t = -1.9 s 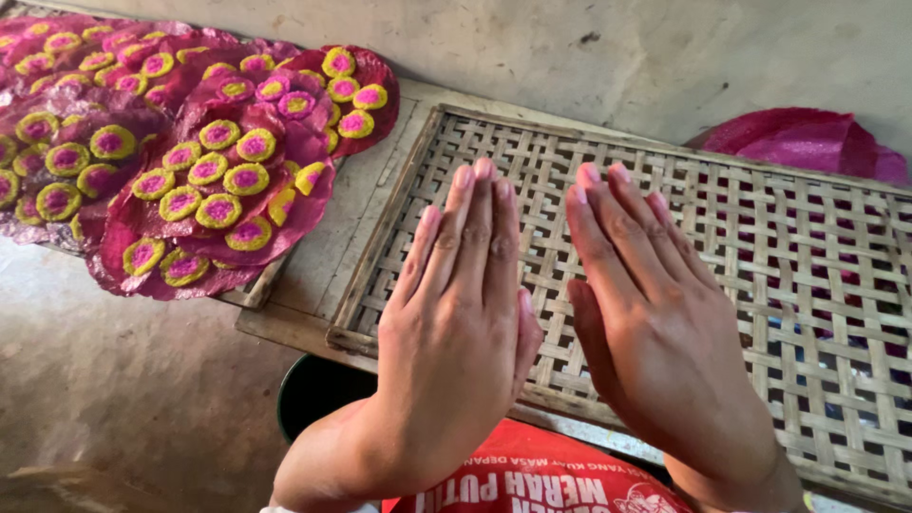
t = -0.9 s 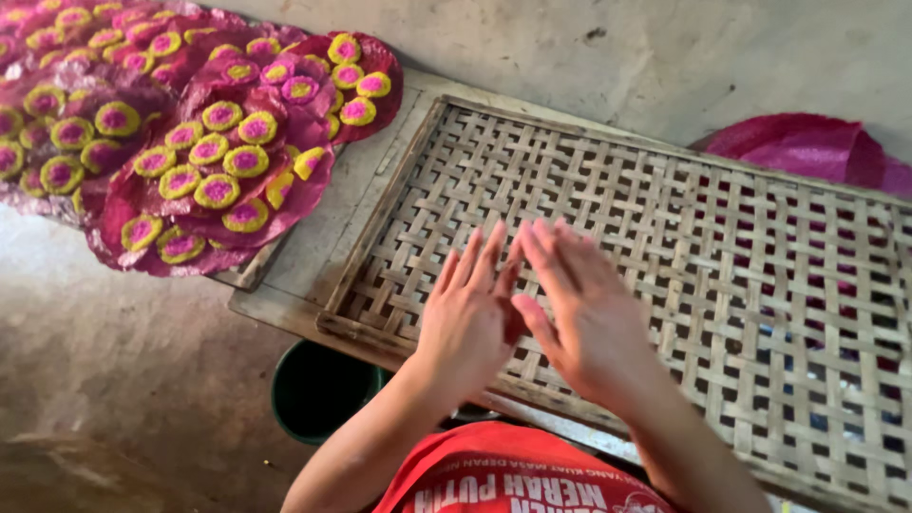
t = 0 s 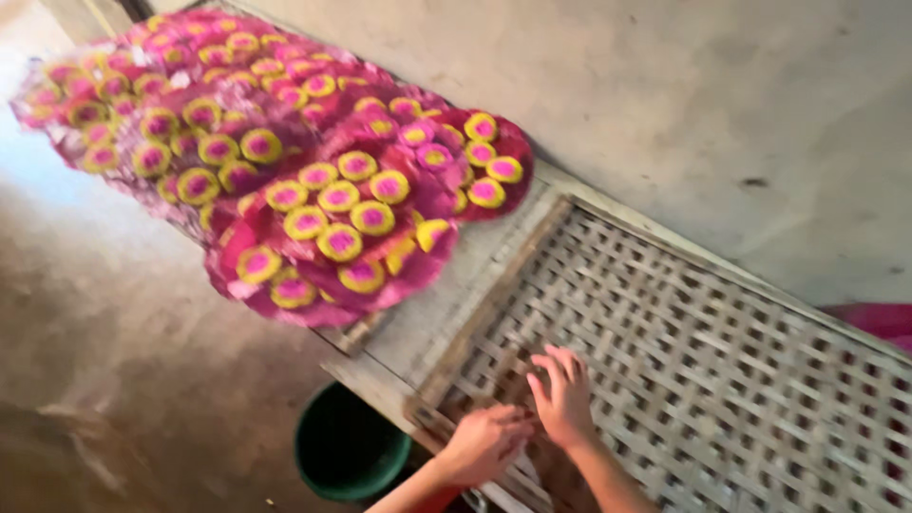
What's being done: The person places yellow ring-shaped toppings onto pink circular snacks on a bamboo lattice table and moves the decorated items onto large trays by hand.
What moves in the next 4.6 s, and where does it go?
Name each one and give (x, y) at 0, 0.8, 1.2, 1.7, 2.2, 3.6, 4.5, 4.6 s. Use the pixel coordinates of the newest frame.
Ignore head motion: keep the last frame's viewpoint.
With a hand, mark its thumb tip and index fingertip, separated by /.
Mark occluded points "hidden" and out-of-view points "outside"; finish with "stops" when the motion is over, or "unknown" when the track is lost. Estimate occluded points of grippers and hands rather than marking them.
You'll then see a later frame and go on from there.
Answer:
dark red round mesh sheet: (335, 208) (331, 195) (359, 224) (363, 224) (365, 220) outside outside outside
yellow and pink round cracker: (389, 187) (377, 167) (413, 213) (420, 211) (421, 194) outside outside outside
yellow and pink round cracker: (356, 165) (346, 148) (384, 182) (393, 182) (398, 182) outside stops
yellow and pink round cracker: (338, 197) (332, 187) (367, 223) (376, 222) (382, 223) outside stops
yellow and pink round cracker: (372, 218) (368, 212) (403, 257) (410, 253) (417, 249) outside stops
yellow and pink round cracker: (318, 175) (308, 162) (342, 185) (351, 186) (358, 189) outside stops
yellow and pink round cracker: (339, 242) (342, 245) (371, 286) (379, 281) (385, 282) outside stops
yellow and pink round cracker: (305, 222) (302, 214) (332, 247) (342, 245) (348, 239) outside stops
yellow and pink round cracker: (286, 195) (278, 180) (309, 204) (319, 205) (330, 190) outside stops
left hand: (518, 442)/(529, 427) (269, 218)/(257, 202) (305, 248)/(274, 221) (308, 235)/(279, 226) (320, 223)/(321, 222) outside outside outside
right hand: (530, 376)/(535, 358) (406, 173)/(414, 174) (455, 233)/(467, 232) (447, 228)/(463, 227) (446, 217)/(450, 198) outside outside outside

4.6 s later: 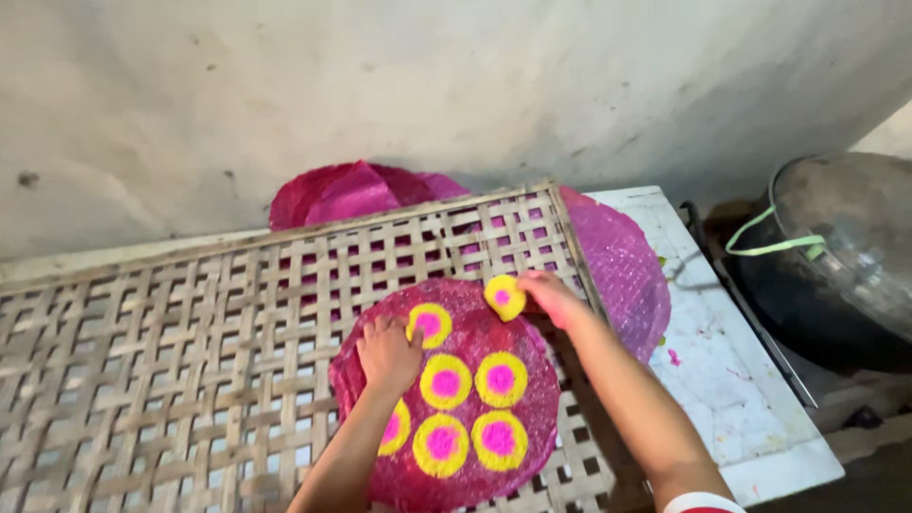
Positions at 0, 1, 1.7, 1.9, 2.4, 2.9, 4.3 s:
yellow and pink round cracker: (503, 296) (528, 193) stops
yellow and pink round cracker: (429, 325) (478, 259) (537, 223) stops
yellow and pink round cracker: (445, 382) (445, 382) (437, 382) (447, 387) (536, 276) (539, 258) (542, 255)
yellow and pink round cracker: (500, 379) (500, 379) (500, 379) (500, 379) (500, 379) (483, 375) (562, 290)
yellow and pink round cracker: (380, 363) (380, 363) (380, 363) (380, 363) (380, 363) (380, 363) (484, 355)
left hand: (420, 334)/(403, 322) (497, 273)/(481, 256) (441, 379)/(435, 356) (456, 385)/(448, 374) (466, 371)/(459, 352) (481, 369)/(464, 349) (496, 377)/(482, 357)
right hand: (517, 282)/(513, 284) (497, 251)/(487, 255) (542, 224)/(555, 200) (499, 348)/(493, 377) (540, 268)/(541, 253) (544, 255)/(553, 234) (518, 328)/(488, 337)

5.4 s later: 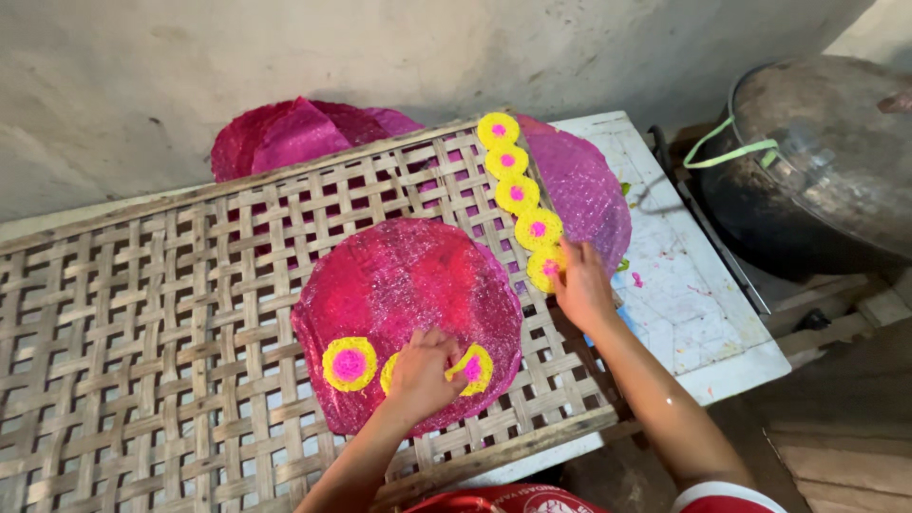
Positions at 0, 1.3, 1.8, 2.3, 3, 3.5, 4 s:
dark red round mesh sheet: (408, 325) (408, 325) (408, 325) (408, 325) (407, 327) (432, 337) (207, 403)
yellow and pink round cracker: (472, 369) (568, 318) stops
yellow and pink round cracker: (398, 375) (481, 416) (571, 363) (582, 356) stops
yellow and pink round cracker: (349, 363) (349, 363) (350, 367) (403, 404) (588, 394) (598, 393) (598, 393)
left hand: (462, 377)/(452, 367) (488, 428)/(479, 396) (346, 368)/(339, 340) (411, 417)/(406, 386) (322, 336)/(290, 306) (324, 336)/(315, 333) (82, 442)/(61, 453)
right hand: (556, 275)/(567, 241) (518, 392)/(486, 393) (582, 363)/(587, 340) (484, 413)/(453, 406) (595, 395)/(605, 365) (549, 340)/(552, 314) (531, 311)/(531, 291)

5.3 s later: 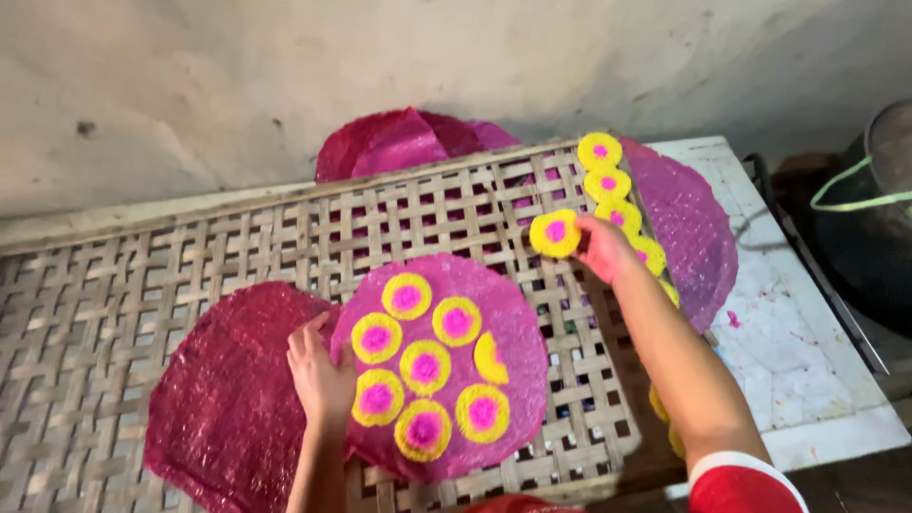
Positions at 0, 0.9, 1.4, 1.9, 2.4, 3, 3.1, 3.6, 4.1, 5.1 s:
pink round mesh sheet: (439, 366) (421, 362) stops
yellow and pink round cracker: (556, 232) (558, 154) (545, 156) stops
yellow and pink round cracker: (489, 358) (492, 354) (526, 352) (557, 191) stops
yellow and pink round cracker: (406, 296) (406, 296) (406, 296) (400, 294) (414, 278) (551, 228) (551, 230) (560, 233) stops
yellow and pink round cracker: (456, 321) (456, 321) (456, 321) (456, 321) (456, 321) (456, 321) (456, 321) (497, 314) (564, 269) (577, 276)
yellow and pink round cracker: (425, 366) (425, 366) (425, 366) (425, 366) (425, 366) (425, 366) (425, 366) (425, 366) (402, 365) (587, 308)
left hand: (343, 342)/(322, 312) (505, 364)/(484, 341) (528, 348)/(522, 332) (395, 303)/(376, 279) (415, 280)/(401, 263) (432, 327)/(428, 296) (429, 323)/(418, 297) (503, 329)/(492, 310) (400, 359)/(392, 333) (461, 411)/(464, 380)
right hand: (578, 219)/(570, 218) (553, 176)/(557, 152) (536, 350)/(516, 331) (561, 189)/(559, 179) (557, 190)/(564, 159) (554, 228)/(561, 204) (559, 229)/(563, 207) (526, 288)/(506, 298) (572, 265)/(574, 241) (595, 306)/(602, 285)

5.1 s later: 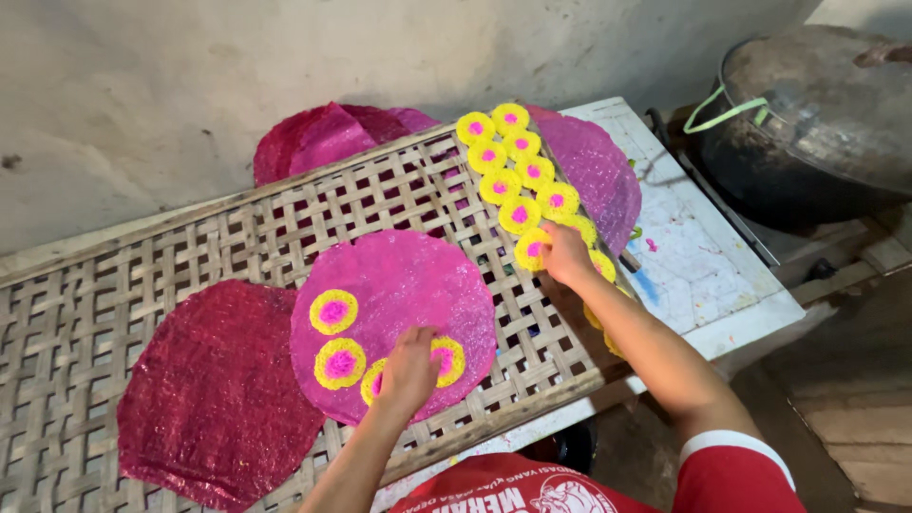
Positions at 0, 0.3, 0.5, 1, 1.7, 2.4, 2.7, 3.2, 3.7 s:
yellow and pink round cracker: (443, 362) (443, 363) (470, 363) (532, 316) (544, 285) (548, 275) stops
yellow and pink round cracker: (379, 383) (379, 383) (379, 383) (384, 382) (386, 385) (550, 326) (566, 315) (558, 307) (558, 307)
yellow and pink round cracker: (333, 311) (333, 311) (333, 311) (333, 311) (333, 311) (333, 311) (337, 305) (402, 295) (581, 350)
left hand: (439, 357)/(437, 330) (437, 360)/(427, 345) (479, 358)/(472, 347) (389, 381)/(377, 348) (388, 384)/(386, 364) (362, 318)/(342, 297) (335, 325)/(312, 319) (411, 303)/(392, 287) (315, 354)/(293, 332)
right hand: (541, 247)/(545, 228) (546, 247)/(545, 223) (510, 324)/(500, 347) (533, 298)/(536, 280) (543, 282)/(549, 264) (549, 326)/(556, 309) (568, 310)/(573, 285) (454, 300)/(433, 301) (577, 350)/(591, 329)

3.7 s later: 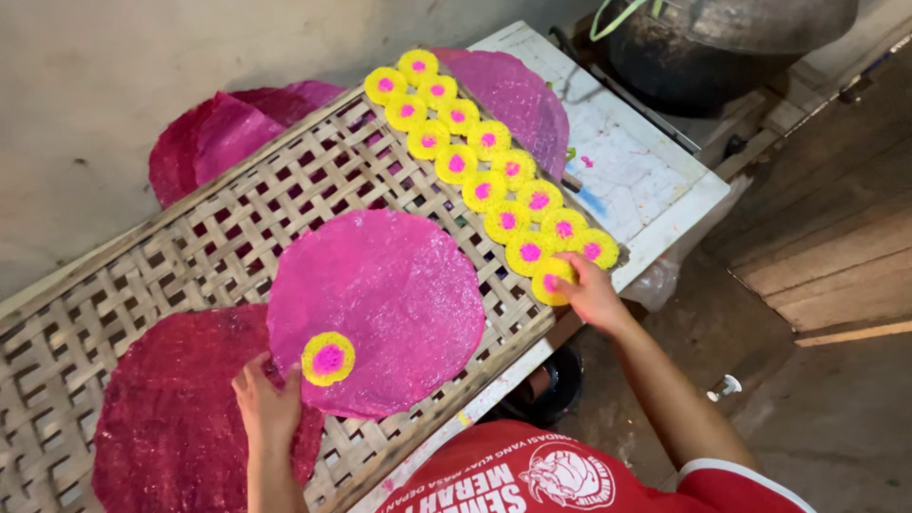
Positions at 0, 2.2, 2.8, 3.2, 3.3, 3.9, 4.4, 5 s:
pink round mesh sheet: (376, 313) (251, 410) outside outside stops
left hand: (296, 369)/(265, 354) (181, 492)/(191, 498) outside outside outside outside outside outside
right hand: (551, 281)/(558, 258) (347, 158)/(329, 138) (312, 328)/(299, 318) (177, 508)/(169, 486) outside outside outside outside

